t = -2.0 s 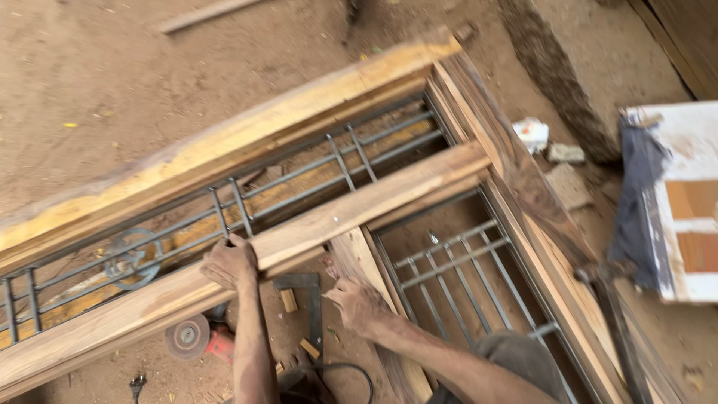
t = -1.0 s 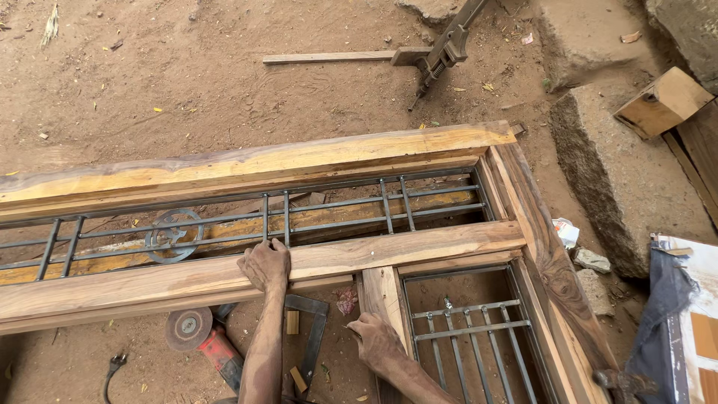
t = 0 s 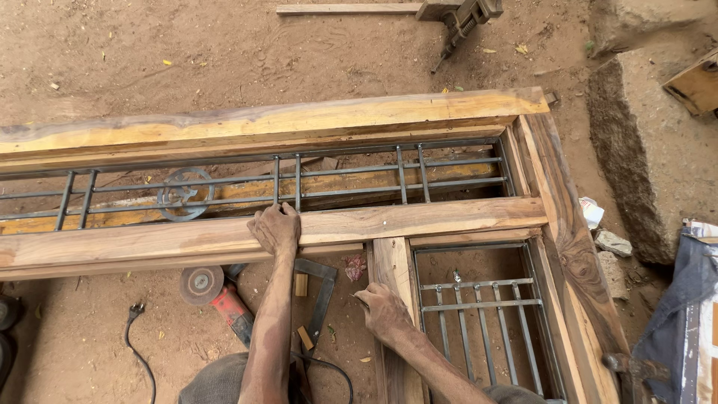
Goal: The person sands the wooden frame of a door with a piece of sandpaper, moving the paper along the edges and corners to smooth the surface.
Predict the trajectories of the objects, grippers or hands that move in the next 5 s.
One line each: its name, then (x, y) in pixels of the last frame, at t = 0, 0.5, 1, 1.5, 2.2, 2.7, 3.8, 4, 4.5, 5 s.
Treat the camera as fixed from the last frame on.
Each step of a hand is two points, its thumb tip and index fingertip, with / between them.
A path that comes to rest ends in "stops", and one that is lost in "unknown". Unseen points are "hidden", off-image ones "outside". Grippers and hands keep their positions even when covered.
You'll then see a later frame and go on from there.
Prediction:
small orange scraper card: (360, 297) (360, 303) (359, 300) (377, 263) (394, 272) stops
right hand: (361, 303)/(356, 296) (362, 306)/(356, 303) (359, 306)/(356, 302) (377, 265)/(375, 261) (399, 280)/(395, 262) (397, 286)/(391, 264) stops

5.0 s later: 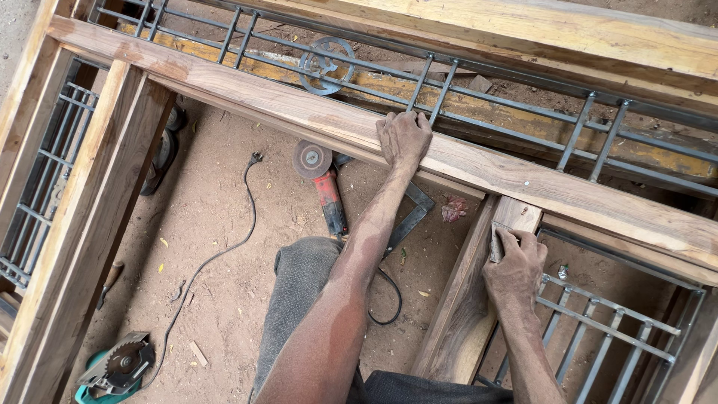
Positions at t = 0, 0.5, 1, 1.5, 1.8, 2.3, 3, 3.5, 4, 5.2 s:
small orange scraper card: (496, 241) (495, 242) (495, 242) (495, 241) (494, 241) (494, 242) (500, 238) (507, 237) (514, 230) (525, 243)
left hand: (422, 116)/(417, 127) (421, 117)/(416, 128) (421, 115)/(416, 125) (421, 115)/(415, 125) (422, 114)/(416, 125) (424, 114)/(419, 124) (427, 110)/(418, 126) (427, 111)/(419, 125) (430, 109)/(422, 126) (293, 159)/(302, 167)
right hand: (496, 257)/(500, 232) (495, 257)/(499, 232) (496, 258)/(499, 231) (496, 257)/(500, 230) (496, 257)/(499, 230) (497, 258)/(500, 231) (502, 256)/(505, 227) (510, 251)/(509, 226) (512, 239)/(515, 223) (524, 252)/(527, 232)

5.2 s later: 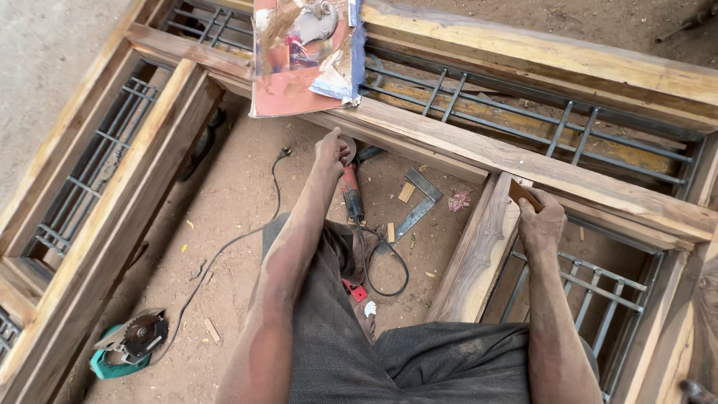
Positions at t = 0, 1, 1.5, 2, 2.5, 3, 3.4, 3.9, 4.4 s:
small orange scraper card: (523, 195) (451, 62) outside (546, 152) (518, 144) (510, 140) stops
printed cardboard putty palette: (305, 56) (304, 33) (347, 41) stops
left hand: (339, 127)/(343, 137) (350, 79)/(328, 107) (344, 74)/(324, 92) (433, 74)/(419, 77) (432, 76)/(421, 82) (428, 80)/(418, 84) stops
right hand: (522, 201)/(525, 188) (346, 33)/(348, 35) outside (551, 150)/(553, 146) (509, 164)/(511, 145) (520, 155)/(511, 143) (521, 160)/(513, 144) (529, 144)/(518, 140) (522, 157)/(519, 135)

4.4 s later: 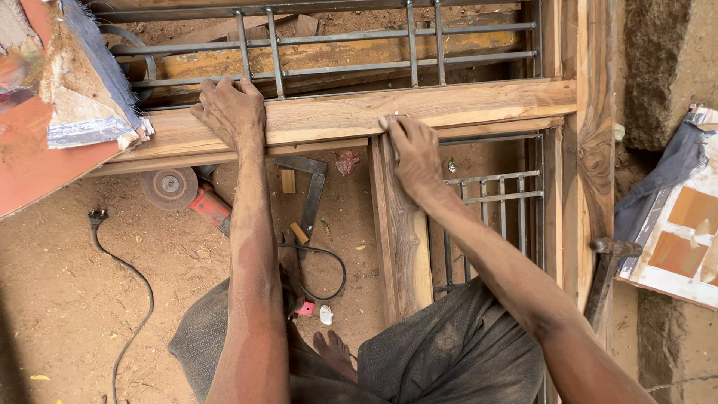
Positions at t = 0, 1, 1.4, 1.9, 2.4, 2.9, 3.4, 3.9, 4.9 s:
small orange scraper card: (388, 121) (396, 136) (400, 127) (392, 129) (410, 123) (397, 147) (398, 158) (402, 158) (388, 130)
right hand: (409, 144)/(396, 120) (416, 150)/(395, 153) (410, 150)/(398, 133) (411, 132)/(390, 130) (434, 142)/(416, 127) (414, 157)/(397, 150) (412, 169)/(398, 166) (413, 174)/(401, 163) (401, 133)/(398, 137)

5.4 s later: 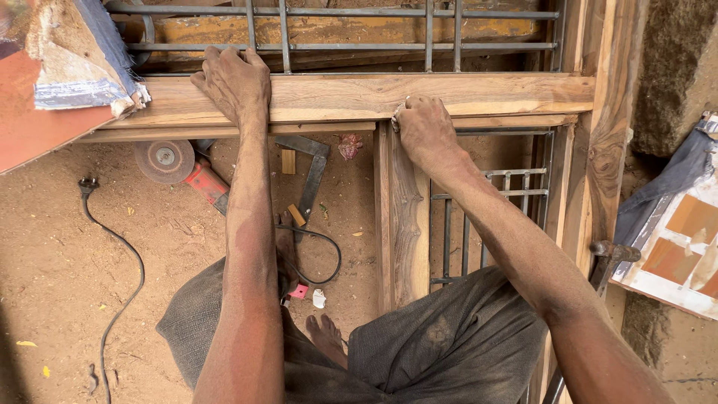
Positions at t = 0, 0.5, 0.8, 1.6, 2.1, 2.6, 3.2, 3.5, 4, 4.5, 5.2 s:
small orange scraper card: (399, 114) (413, 116) (416, 142) (407, 143) (412, 115) (454, 144) (417, 152) (420, 167) (431, 174) (421, 166) (420, 174)
right hand: (406, 121)/(407, 127) (416, 138)/(408, 121) (424, 150)/(415, 146) (427, 154)/(407, 152) (432, 119)/(413, 119) (448, 143)/(440, 134) (430, 174)/(415, 158) (445, 180)/(423, 169) (447, 176)/(431, 169) (448, 186)/(424, 168) (444, 189)/(424, 181)

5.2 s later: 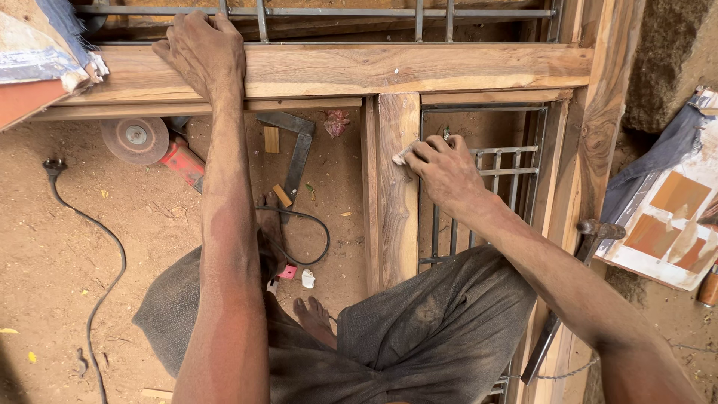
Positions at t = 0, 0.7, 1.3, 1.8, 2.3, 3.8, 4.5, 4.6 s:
small orange scraper card: (405, 155) (412, 165) (412, 155) (430, 142) (402, 125) (406, 165) (400, 171) (402, 194)
left hand: (219, 21)/(214, 33) (224, 24)/(218, 38) (220, 26)/(214, 40) (219, 31)/(216, 48) (218, 25)/(212, 40) (217, 18)/(207, 25) (217, 14)/(212, 37) (217, 16)/(212, 37)
right hand: (430, 170)/(409, 161) (443, 173)/(414, 164) (443, 167)/(418, 147) (449, 158)/(428, 145) (426, 142)/(400, 132) (431, 184)/(405, 171) (408, 193)/(403, 176) (417, 212)/(402, 198)

